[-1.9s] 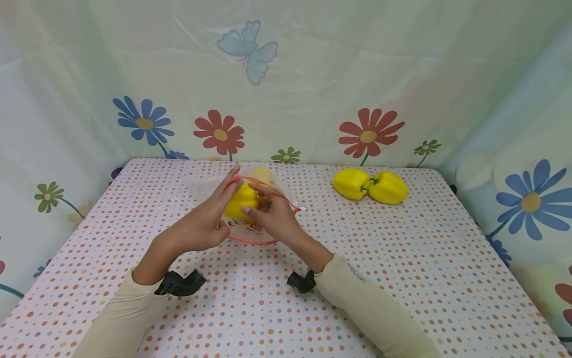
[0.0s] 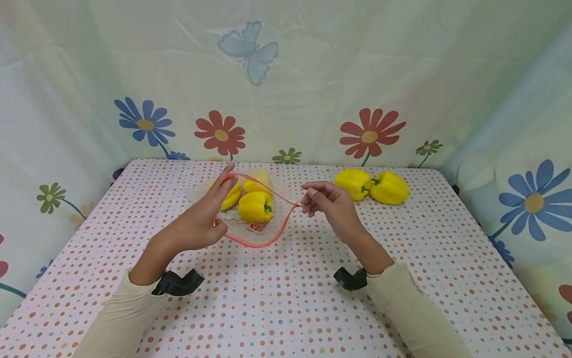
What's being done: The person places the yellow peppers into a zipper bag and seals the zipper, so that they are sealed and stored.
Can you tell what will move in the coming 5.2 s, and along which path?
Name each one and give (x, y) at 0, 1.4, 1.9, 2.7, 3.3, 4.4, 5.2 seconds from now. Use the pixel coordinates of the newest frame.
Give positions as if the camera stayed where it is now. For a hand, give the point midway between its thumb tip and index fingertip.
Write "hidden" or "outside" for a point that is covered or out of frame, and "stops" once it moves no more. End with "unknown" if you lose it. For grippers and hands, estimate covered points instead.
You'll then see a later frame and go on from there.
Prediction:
yellow bell pepper: (352, 184) (352, 184) (351, 184) (350, 182) (336, 176) (312, 186) (278, 208)
right hand: (318, 190) (382, 174) (377, 173) (377, 173) (364, 170) (345, 178) (309, 200)

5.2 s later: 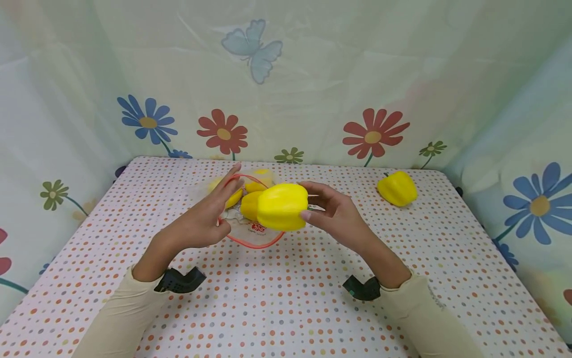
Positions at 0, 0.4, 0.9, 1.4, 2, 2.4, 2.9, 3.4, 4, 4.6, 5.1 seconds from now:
yellow bell pepper: (282, 207) (268, 214) (257, 220) (258, 214) (256, 214) (254, 216) (248, 214) (242, 209) stops
right hand: (313, 200) (298, 207) (287, 211) (286, 206) (285, 205) (277, 204) (272, 202) (277, 206) (289, 201) (319, 193) (362, 186)

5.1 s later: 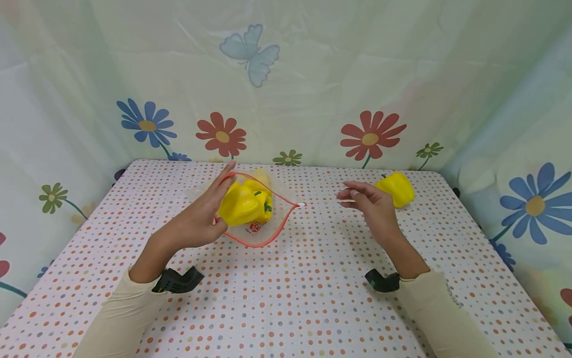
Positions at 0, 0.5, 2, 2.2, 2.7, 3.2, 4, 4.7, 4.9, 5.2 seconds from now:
yellow bell pepper: (396, 189) (396, 189) (388, 186) (382, 182) (358, 179) (337, 182) (300, 205) (269, 221) (266, 219) (262, 215)
right hand: (359, 187) (407, 175) (414, 184) (407, 179) (383, 177) (362, 179) (327, 202) (294, 215) (290, 213) (287, 211)

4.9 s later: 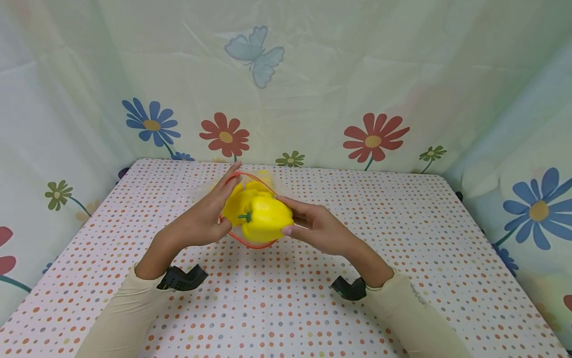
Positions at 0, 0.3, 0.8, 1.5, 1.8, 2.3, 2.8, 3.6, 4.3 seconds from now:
yellow bell pepper: (237, 206) (237, 206) (237, 206) (237, 206) (237, 206) (237, 206) (237, 206) (225, 207) hidden
yellow bell pepper: (267, 220) (263, 215) (255, 205) (259, 215) (262, 217) (262, 217) (262, 217) (252, 219) hidden
left hand: (248, 197) (249, 198) (250, 199) (248, 197) (246, 196) (247, 196) (252, 200) (231, 206) (223, 196)
right hand: (292, 214) (289, 212) (281, 206) (285, 208) (297, 206) (309, 203) (309, 207) (313, 201) (341, 186)

